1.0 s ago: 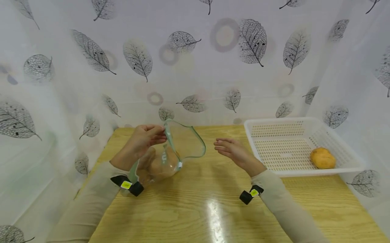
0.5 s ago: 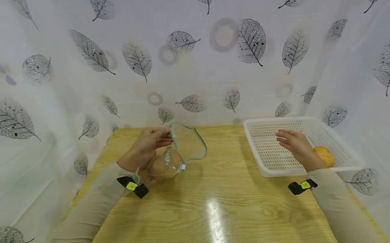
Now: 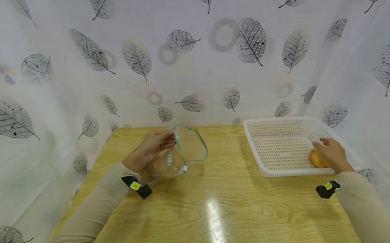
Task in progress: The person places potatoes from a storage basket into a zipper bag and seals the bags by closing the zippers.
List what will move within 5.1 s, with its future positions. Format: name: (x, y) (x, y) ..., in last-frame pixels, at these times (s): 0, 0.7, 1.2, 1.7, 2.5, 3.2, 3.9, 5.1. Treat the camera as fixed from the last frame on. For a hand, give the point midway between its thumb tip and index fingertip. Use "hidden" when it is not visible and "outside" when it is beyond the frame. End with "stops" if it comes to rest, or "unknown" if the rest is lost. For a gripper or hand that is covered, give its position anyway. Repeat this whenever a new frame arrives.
yellow potato: (321, 158) (321, 157) (320, 156) (318, 155) (290, 136) (239, 139) (204, 149) (191, 155)
left hand: (173, 133) (176, 137) stops
right hand: (319, 140) (319, 150) (316, 154) (316, 152) (290, 130) (242, 134) (205, 144) (196, 149)

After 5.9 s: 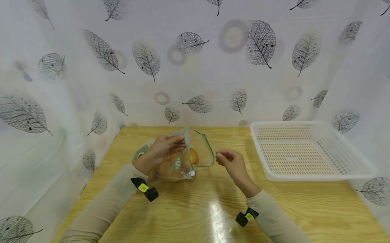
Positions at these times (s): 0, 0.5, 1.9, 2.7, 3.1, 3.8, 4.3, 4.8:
clear zipper bag with green dinosaur print: (174, 159) (176, 161) (173, 167) (175, 167) (175, 167) (176, 167) (176, 166) (186, 159)
yellow potato: (190, 159) (190, 159) (190, 159) (190, 159) (190, 159) (190, 159) (193, 154) (198, 147)
left hand: (183, 139) (188, 141) (204, 124) (212, 143) (212, 145) (212, 145) (198, 124) (181, 109)
right hand: (217, 155) (205, 175) (197, 192) (198, 194) (199, 194) (201, 194) (215, 184) (237, 155)

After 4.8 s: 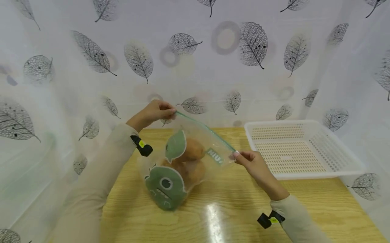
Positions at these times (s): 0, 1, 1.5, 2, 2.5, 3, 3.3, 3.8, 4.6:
clear zipper bag with green dinosaur print: (182, 161) (200, 150) (201, 142) (199, 155) (199, 160) (199, 163) stops
left hand: (175, 111) (159, 105) (156, 109) (157, 113) (162, 122) (164, 126) (165, 126) (164, 123) (159, 123)
right hand: (232, 155) (242, 120) (245, 113) (238, 117) (238, 122) (242, 126) (242, 126) (241, 132) (237, 128)

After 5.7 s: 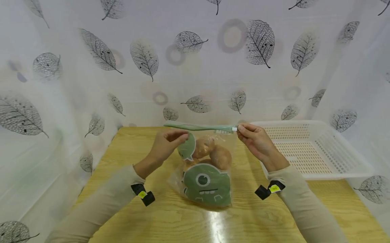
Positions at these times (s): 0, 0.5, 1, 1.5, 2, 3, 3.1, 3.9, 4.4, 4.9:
left hand: (187, 134) (223, 139) (232, 133) (233, 132) (230, 132) (202, 129) (199, 129) (173, 123) (168, 122) (168, 121)
right hand: (239, 127) (237, 127) (238, 129) (237, 131) (236, 130) (245, 132) (246, 132) (254, 133) (254, 133) (247, 142)

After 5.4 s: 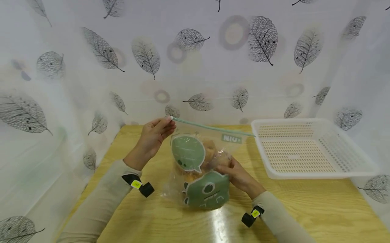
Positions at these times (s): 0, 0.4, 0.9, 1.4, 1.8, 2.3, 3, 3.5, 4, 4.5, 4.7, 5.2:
clear zipper bag with green dinosaur print: (202, 165) (203, 162) (208, 157) (210, 159) (207, 158) (209, 156) (201, 160) stops
left hand: (170, 119) (168, 119) (184, 160) (191, 163) (188, 156) (206, 159) (199, 154) (199, 154) (190, 157) (185, 159) (178, 160) (177, 166)
right hand: (218, 161) (220, 161) (225, 157) (226, 157) (228, 155) (213, 161) (215, 163) (218, 162) (216, 164) (217, 165) (225, 158) (227, 160)

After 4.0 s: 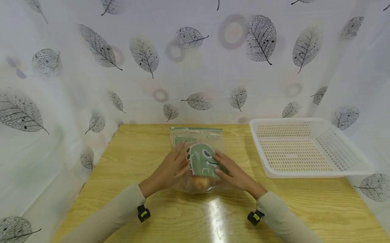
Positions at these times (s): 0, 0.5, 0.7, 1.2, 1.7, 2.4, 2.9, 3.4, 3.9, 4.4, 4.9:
left hand: (188, 156) (184, 158) (176, 160) (175, 165) (178, 177) (174, 164) (180, 157) (187, 158) (185, 159) (179, 160) (182, 159)
right hand: (214, 163) (216, 164) (224, 158) (226, 159) (221, 164) (225, 158) (200, 157) (194, 163) (199, 168) (202, 168) (206, 169)

